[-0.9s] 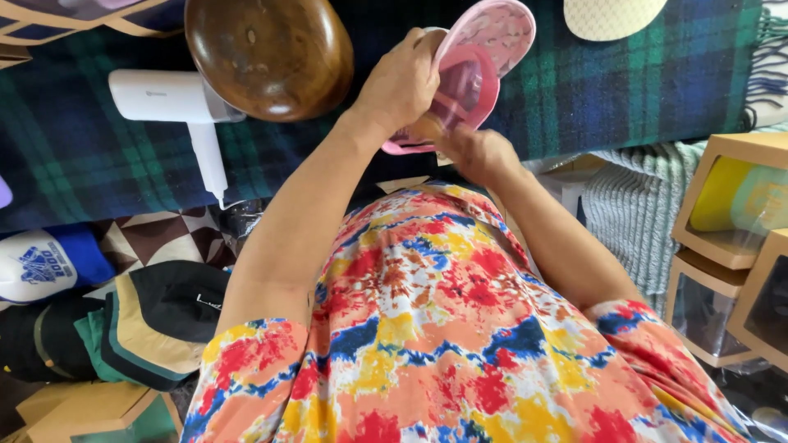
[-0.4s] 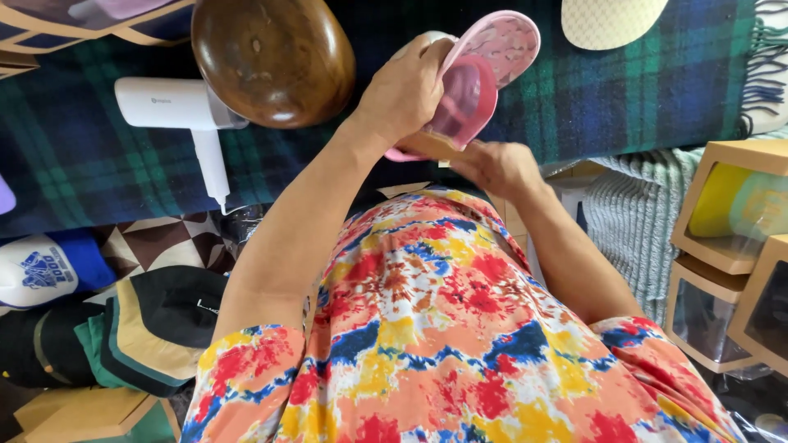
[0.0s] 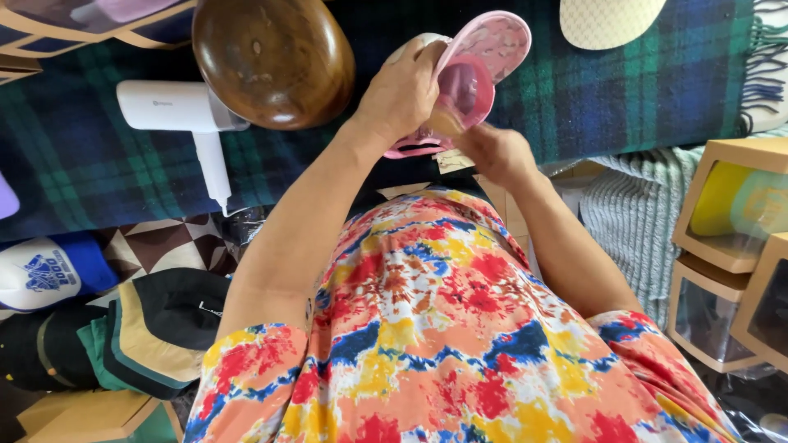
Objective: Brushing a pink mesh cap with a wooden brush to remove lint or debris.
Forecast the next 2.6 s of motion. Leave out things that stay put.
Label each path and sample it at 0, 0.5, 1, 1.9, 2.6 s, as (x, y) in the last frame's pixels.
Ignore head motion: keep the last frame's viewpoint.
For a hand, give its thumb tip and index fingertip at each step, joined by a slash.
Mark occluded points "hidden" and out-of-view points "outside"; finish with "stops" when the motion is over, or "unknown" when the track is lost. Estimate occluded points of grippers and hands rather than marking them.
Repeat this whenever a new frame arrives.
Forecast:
pink mesh cap: (458, 84) (454, 82) (453, 82) (464, 70) (465, 62)
wooden brush: (451, 127) (424, 147) (451, 128) (497, 95) (500, 86)
left hand: (436, 72)/(450, 46) (434, 62)/(440, 48) (430, 67)/(438, 52) (469, 56)/(480, 35) (469, 48)/(479, 18)
right hand: (458, 144)/(459, 123) (432, 161)/(445, 147) (462, 141)/(478, 145) (501, 121)/(522, 137) (504, 114)/(517, 135)

